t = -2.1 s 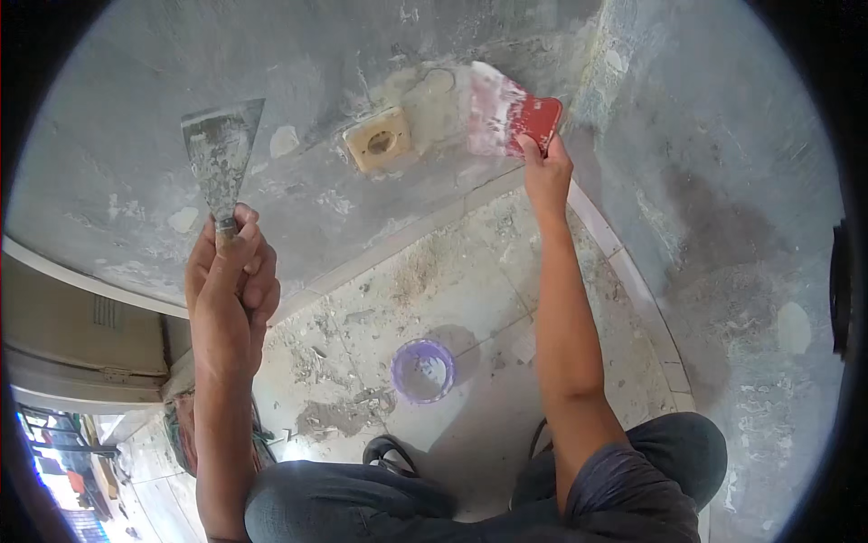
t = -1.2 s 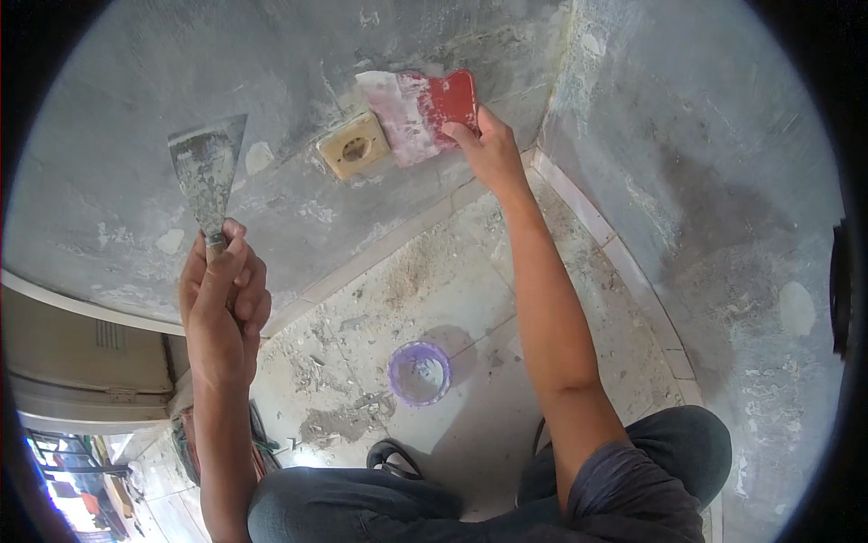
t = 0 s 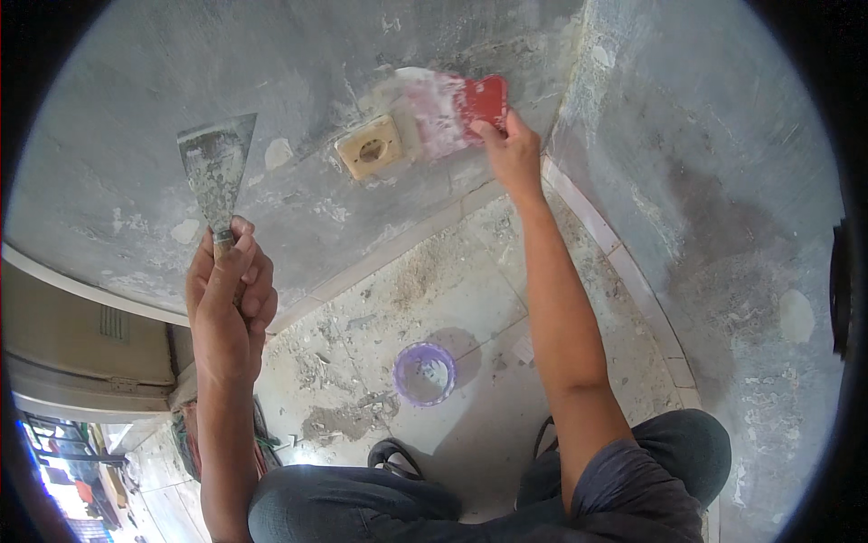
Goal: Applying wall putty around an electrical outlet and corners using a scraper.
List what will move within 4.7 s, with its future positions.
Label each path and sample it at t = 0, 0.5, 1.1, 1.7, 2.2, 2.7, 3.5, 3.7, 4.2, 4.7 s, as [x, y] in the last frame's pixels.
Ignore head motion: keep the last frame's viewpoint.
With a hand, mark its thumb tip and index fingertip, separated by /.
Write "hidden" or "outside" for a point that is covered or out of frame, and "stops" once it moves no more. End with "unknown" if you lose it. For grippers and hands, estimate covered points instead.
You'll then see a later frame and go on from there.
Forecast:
red plastic putty scraper: [452, 110] [442, 116] [506, 97] [496, 92] [350, 86] [356, 97] [353, 67] [345, 101] [350, 66] [476, 9]
metal putty knife with wooden handle: [218, 191] [228, 188] [215, 194] [206, 198] [181, 194] [180, 199] [181, 201] [182, 200] [176, 198] [174, 194]
left hand: [241, 233]/[249, 226] [250, 228]/[259, 219] [239, 236]/[249, 227] [227, 237]/[238, 229] [212, 231]/[226, 214] [209, 235]/[225, 216] [211, 234]/[224, 224] [212, 234]/[225, 223] [204, 234]/[222, 216] [205, 233]/[223, 217]
right hand: [478, 123]/[485, 115] [475, 128]/[478, 118] [517, 114]/[525, 108] [509, 109]/[515, 100] [382, 56]/[373, 43] [390, 67]/[381, 55] [386, 42]/[389, 32] [381, 62]/[373, 48] [381, 35]/[391, 28] [491, 51]/[492, 34]

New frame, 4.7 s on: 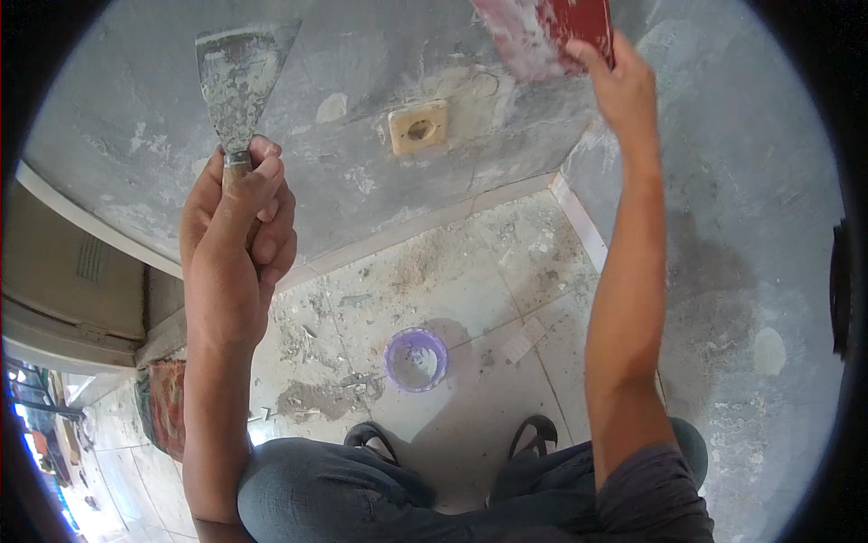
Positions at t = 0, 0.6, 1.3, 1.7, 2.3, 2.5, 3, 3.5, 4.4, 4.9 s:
red plastic putty scraper: [547, 27] [483, 110] [508, 117] [545, 114] [484, 119] [486, 116] [487, 122] [555, 121] [536, 168] [508, 160]
metal putty knife with wooden handle: [237, 111] [253, 107] [271, 103] [263, 111] [278, 106] [281, 108] [285, 109] [260, 108] [251, 107] [229, 120]
right hand: [550, 68]/[553, 53] [503, 125]/[506, 120] [529, 132]/[531, 126] [553, 133]/[557, 128] [501, 136]/[504, 132] [507, 132]/[512, 128] [511, 137]/[512, 128] [561, 141]/[565, 136] [537, 188]/[544, 181] [496, 175]/[505, 173]

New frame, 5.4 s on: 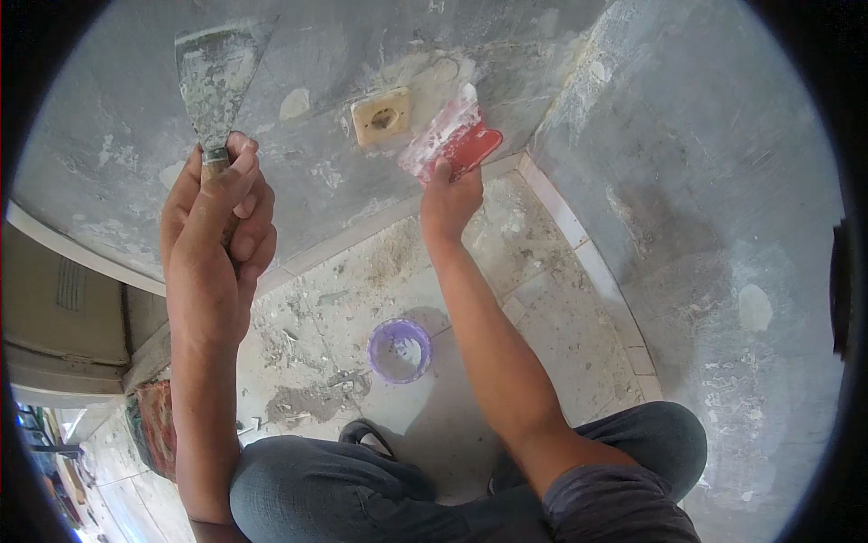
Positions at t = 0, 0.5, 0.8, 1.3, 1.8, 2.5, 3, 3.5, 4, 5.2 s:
red plastic putty scraper: [452, 141] [474, 158] [375, 256] [342, 298] [301, 300] [308, 342] [330, 333] [342, 336] [340, 338] [379, 328]
metal putty knife with wooden handle: [215, 127] [229, 138] [300, 291] [369, 347] [328, 343] [385, 315] [426, 352] [420, 368] [433, 357] [461, 284]
right hand: [444, 158]/[452, 149] [471, 187]/[475, 177] [419, 256]/[408, 239] [368, 314]/[344, 297] [382, 299]/[379, 287] [416, 319]/[412, 315] [449, 358]/[445, 349] [440, 384]/[440, 373] [460, 367]/[454, 357] [494, 293]/[475, 286]

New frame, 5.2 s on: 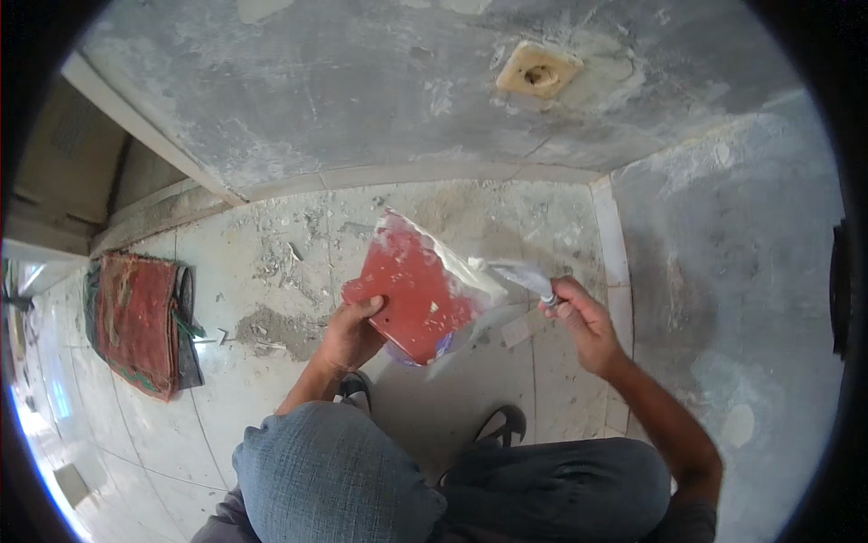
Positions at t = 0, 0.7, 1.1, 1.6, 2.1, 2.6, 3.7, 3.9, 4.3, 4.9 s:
red plastic putty scraper: [418, 288] [423, 310] [390, 264] [401, 279] [420, 287] [451, 302] [446, 316] [443, 318] [427, 278] [448, 252]
metal putty knife with wooden handle: [530, 282] [517, 323] [550, 292] [498, 309] [496, 310] [511, 318] [503, 293] [503, 299] [505, 315] [473, 337]
left hand: [373, 294]/[392, 271] [383, 297]/[402, 281] [361, 282]/[372, 264] [381, 300]/[388, 285] [406, 317]/[413, 309] [420, 338]/[440, 297] [408, 315]/[421, 294] [404, 318]/[417, 296] [387, 291]/[399, 268] [416, 267]/[423, 249]
right hand: [561, 308]/[541, 290] [544, 322]/[528, 314] [566, 322]/[555, 304] [525, 329]/[515, 318] [520, 333]/[508, 321] [534, 333]/[519, 324] [525, 310]/[510, 290] [527, 313]/[510, 295] [515, 327]/[506, 307] [478, 334]/[480, 323]

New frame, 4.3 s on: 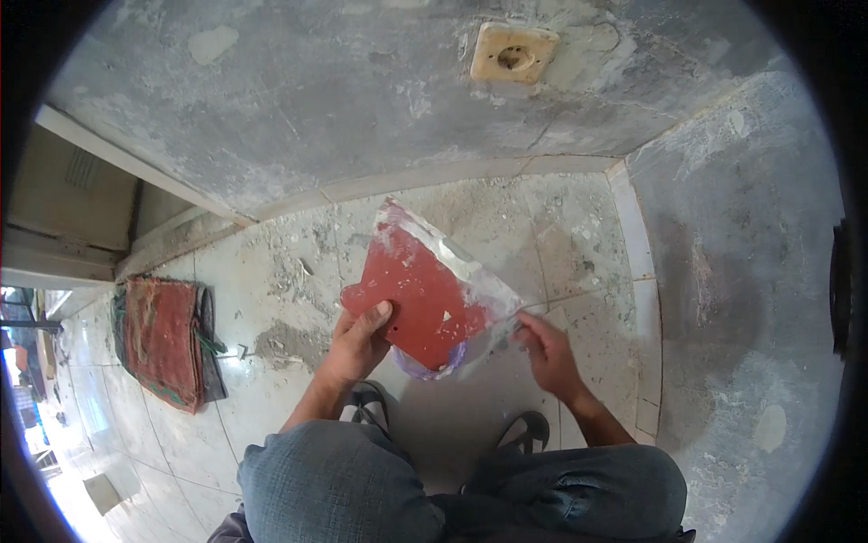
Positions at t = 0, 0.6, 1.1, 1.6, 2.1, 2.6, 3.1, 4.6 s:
red plastic putty scraper: [423, 289] [443, 261] [535, 199] [622, 131] [606, 81] [591, 70] [588, 63] [574, 70]
metal putty knife with wooden handle: [507, 323] [469, 346] stops
left hand: [382, 306]/[396, 281] [408, 280]/[417, 259] [536, 258]/[543, 234] [464, 294]/[464, 259] [411, 289]/[415, 265] [402, 289]/[406, 266] [408, 290]/[408, 267] [399, 304]/[398, 280]
right hand: [527, 332]/[515, 312] [487, 342]/[490, 330] [545, 268]/[549, 237] [627, 168]/[634, 152] [619, 110]/[622, 95] [607, 97]/[611, 82] [603, 86]/[610, 88] [593, 92]/[604, 100]

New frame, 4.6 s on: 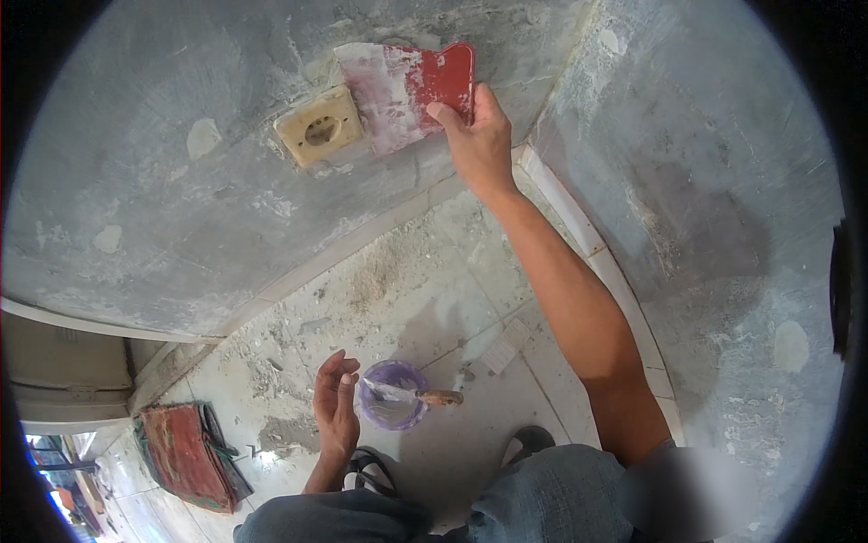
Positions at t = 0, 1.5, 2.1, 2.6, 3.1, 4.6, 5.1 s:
red plastic putty scraper: [408, 92] [492, 70] [446, 74] [417, 84] [470, 80] [424, 85] [457, 75]
right hand: [435, 104]/[454, 103] [507, 88]/[519, 86] [472, 88]/[487, 84] [450, 96]/[468, 87] [488, 97]/[499, 90] [456, 100]/[471, 93] [476, 90]/[492, 87]

